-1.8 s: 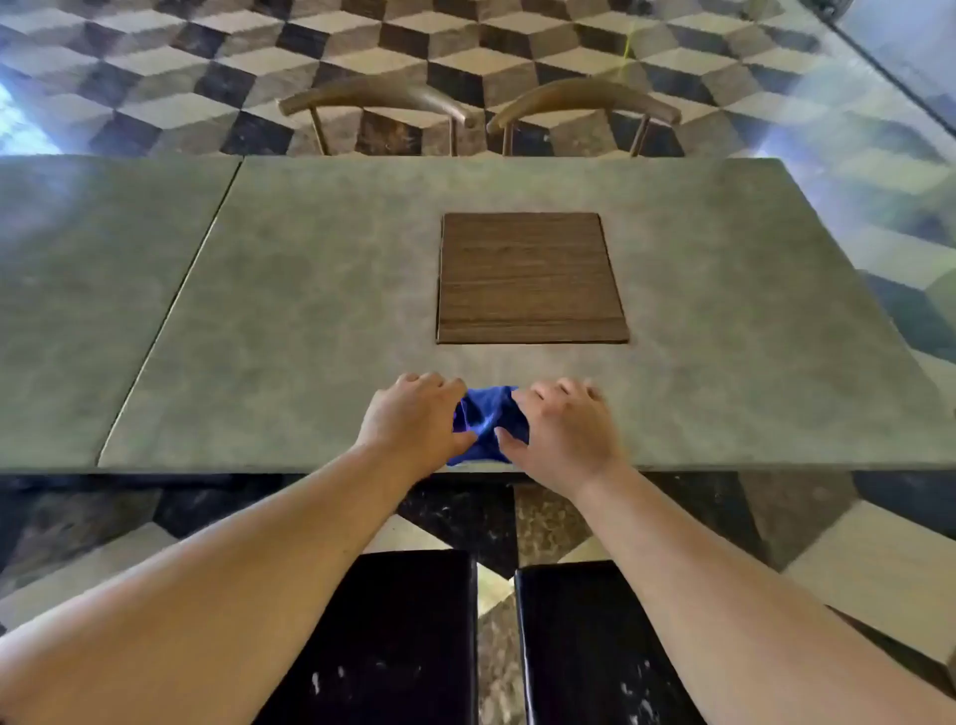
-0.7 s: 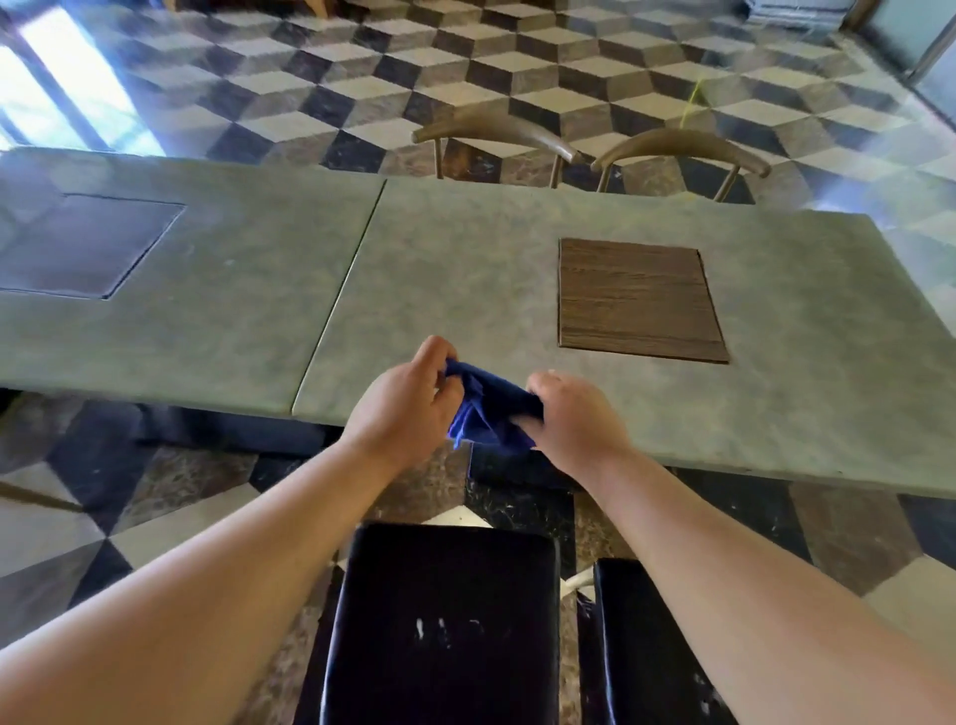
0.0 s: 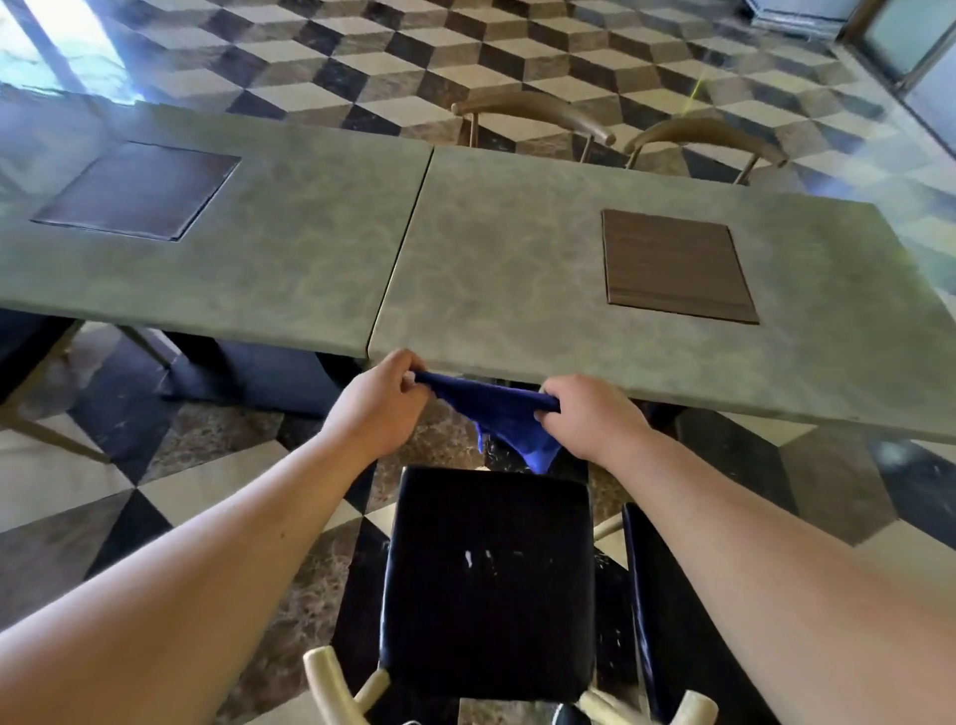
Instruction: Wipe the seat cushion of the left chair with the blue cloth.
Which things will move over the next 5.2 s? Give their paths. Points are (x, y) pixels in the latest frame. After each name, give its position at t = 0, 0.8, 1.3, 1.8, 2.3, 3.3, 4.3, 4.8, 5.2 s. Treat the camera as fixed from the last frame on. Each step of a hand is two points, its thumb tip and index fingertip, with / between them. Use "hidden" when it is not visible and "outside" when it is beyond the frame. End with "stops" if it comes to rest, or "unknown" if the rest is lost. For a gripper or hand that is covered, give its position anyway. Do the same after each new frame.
blue cloth: (500, 414) (447, 483) (445, 489) (431, 491) (553, 500) (494, 508) (465, 536) (553, 529) (476, 593)
left hand: (423, 382)/(424, 377) (412, 496)/(408, 488) (430, 553)/(397, 534) stops
right hand: (544, 412)/(548, 418) (463, 499)/(461, 496) (423, 503)/(431, 468) (415, 504)/(419, 474) (547, 505)/(560, 480) (480, 527)/(481, 499) (453, 569)/(446, 534) (542, 551)/(548, 520) (461, 637)/(451, 596)

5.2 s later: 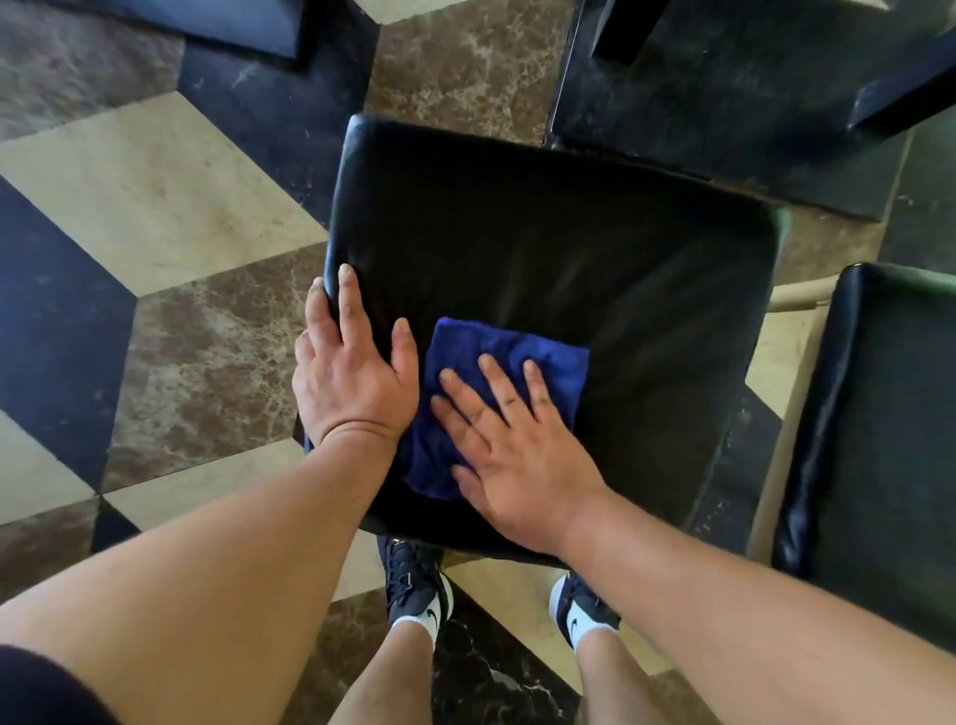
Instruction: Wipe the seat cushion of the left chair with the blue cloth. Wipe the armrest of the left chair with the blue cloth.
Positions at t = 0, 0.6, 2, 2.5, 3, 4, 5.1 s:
blue cloth: (493, 396) (642, 253) (679, 354) (647, 447) (452, 194) (549, 239) (260, 538)
left hand: (397, 321)/(336, 274) (397, 321)/(336, 273) (400, 321)/(336, 273) (398, 321)/(336, 272) (317, 267)/(343, 258) (374, 325)/(319, 290) (228, 550)/(217, 585)
right hand: (455, 467)/(443, 395) (616, 305)/(605, 239) (650, 382)/(717, 346) (578, 438)/(650, 428) (400, 249)/(416, 175) (515, 306)/(509, 237) (253, 525)/(207, 567)

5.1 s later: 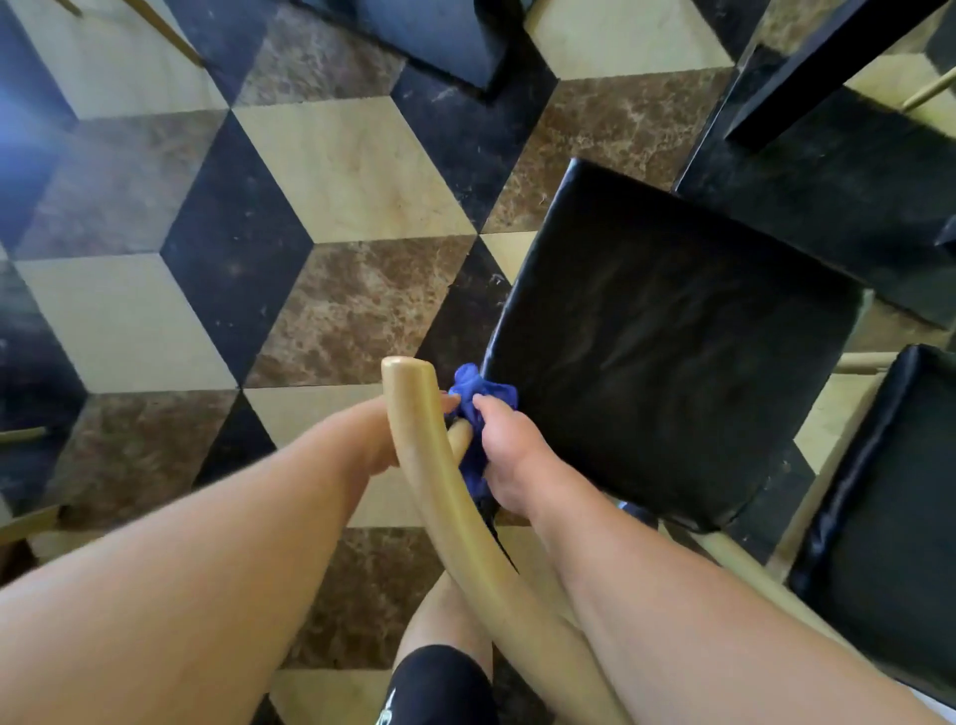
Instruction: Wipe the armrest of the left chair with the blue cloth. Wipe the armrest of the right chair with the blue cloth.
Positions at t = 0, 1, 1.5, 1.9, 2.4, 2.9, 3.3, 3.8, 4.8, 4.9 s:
blue cloth: (478, 411) (400, 391) outside outside (860, 678) (742, 549) (741, 546) outside outside outside
left hand: (462, 411)/(452, 429) (434, 420)/(476, 413) (490, 479)/(382, 408) outside outside/(806, 694) (709, 631)/(736, 619) (716, 642)/(742, 618) (837, 694)/(806, 611) outside outside
right hand: (472, 403)/(446, 418) (372, 441)/(448, 344) outside/(637, 663) outside (898, 698)/(883, 689) (729, 546)/(755, 561) (749, 547)/(762, 566) outside outside outside

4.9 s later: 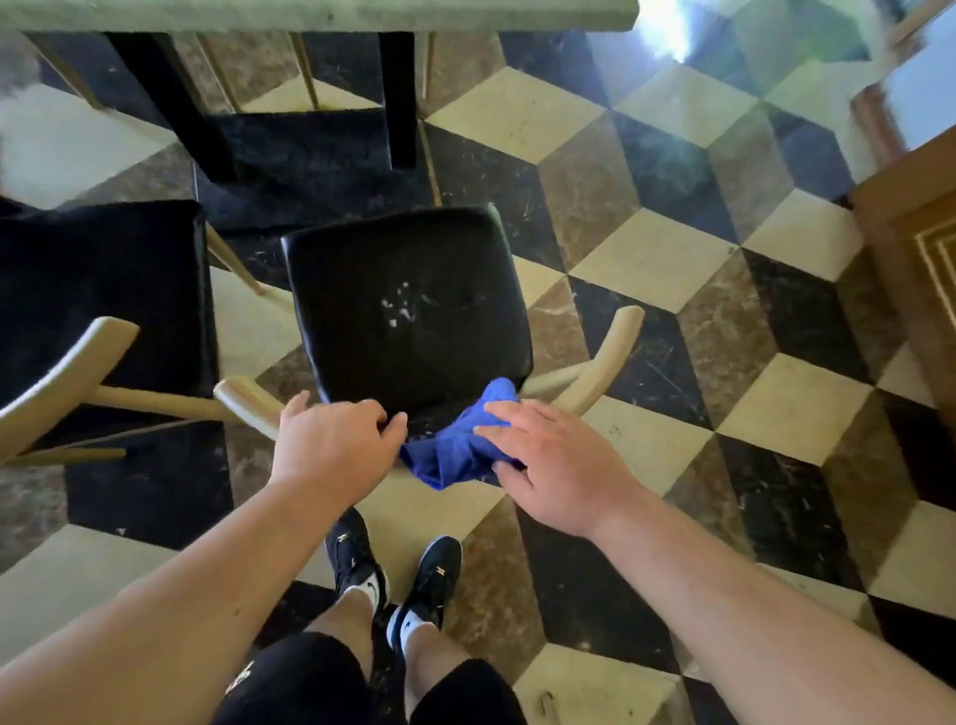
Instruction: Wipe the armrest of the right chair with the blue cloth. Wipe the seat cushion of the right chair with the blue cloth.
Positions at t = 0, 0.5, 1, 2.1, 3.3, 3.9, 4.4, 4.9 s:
blue cloth: (463, 441) (615, 313) (372, 433) (322, 418) (530, 397) (534, 356) (482, 233) (417, 233)
left hand: (398, 409)/(377, 437) (468, 436)/(469, 433) (276, 368)/(257, 351) (256, 353)/(254, 350) (544, 406)/(509, 447) (467, 387)/(432, 382) (389, 320)/(336, 297) (395, 345)/(343, 320)
right hand: (503, 463)/(485, 432) (632, 336)/(620, 312) (393, 443)/(392, 457) (317, 406)/(321, 428) (533, 388)/(545, 388) (549, 346)/(561, 358) (492, 230)/(485, 243) (402, 256)/(405, 240)

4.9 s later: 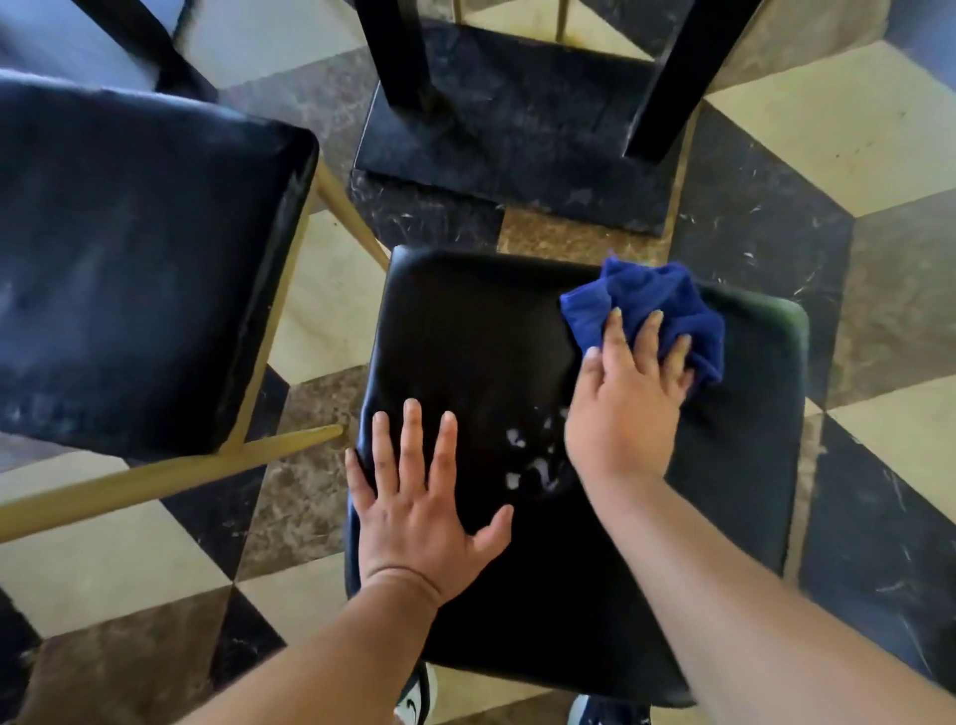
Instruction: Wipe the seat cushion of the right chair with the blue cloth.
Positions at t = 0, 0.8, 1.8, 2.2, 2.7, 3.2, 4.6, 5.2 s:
blue cloth: (644, 321) (731, 327) (630, 307) (546, 631) (673, 334) (669, 497) (538, 561) (423, 274)
left hand: (508, 507)/(443, 416) (500, 508)/(437, 420) (497, 498)/(432, 414) (478, 486)/(434, 415) (474, 487)/(430, 416) (475, 487)/(431, 416) (477, 488)/(434, 417) (299, 356)/(376, 386)
right hand: (595, 354)/(612, 320) (709, 378)/(713, 338) (627, 361)/(613, 317) (609, 699)/(546, 658) (675, 393)/(651, 347) (719, 531)/(669, 499) (567, 629)/(527, 584) (427, 274)/(421, 240)

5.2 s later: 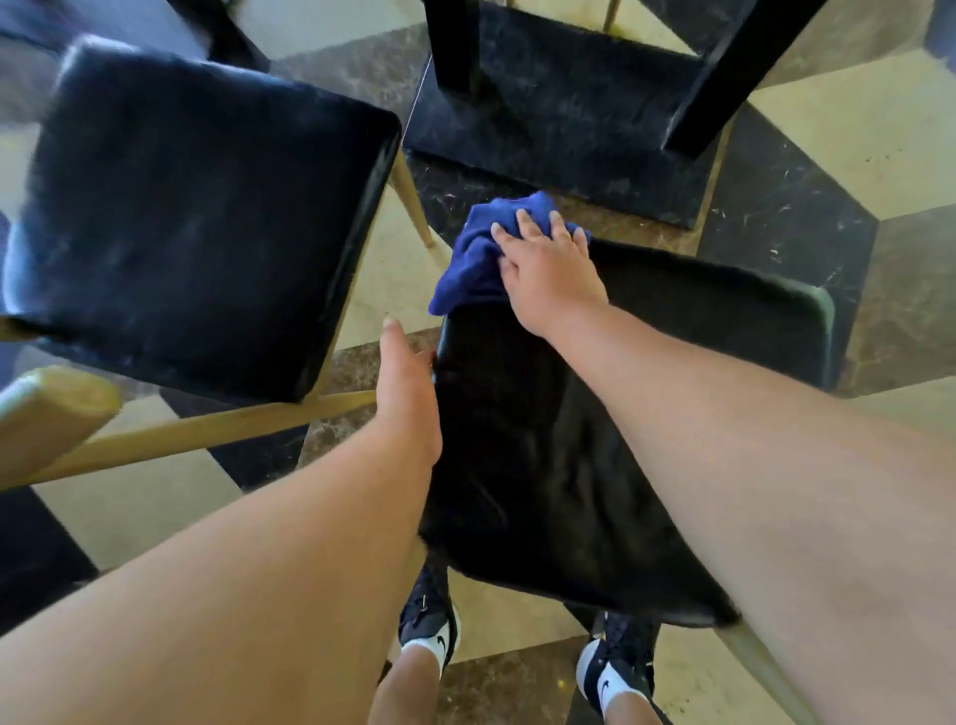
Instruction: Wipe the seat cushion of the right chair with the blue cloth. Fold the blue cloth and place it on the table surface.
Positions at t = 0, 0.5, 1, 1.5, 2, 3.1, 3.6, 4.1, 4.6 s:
blue cloth: (500, 251) (446, 492) (664, 369) (563, 323) (669, 318) hidden hidden hidden hidden
left hand: (400, 317)/(455, 348) (414, 319)/(427, 352) (530, 445)/(486, 395) (519, 401)/(480, 351) (523, 396)/(490, 347) unknown
right hand: (506, 252)/(499, 221) (470, 545)/(433, 511) (696, 402)/(658, 378) (551, 379)/(541, 328) (670, 362)/(664, 313) unknown

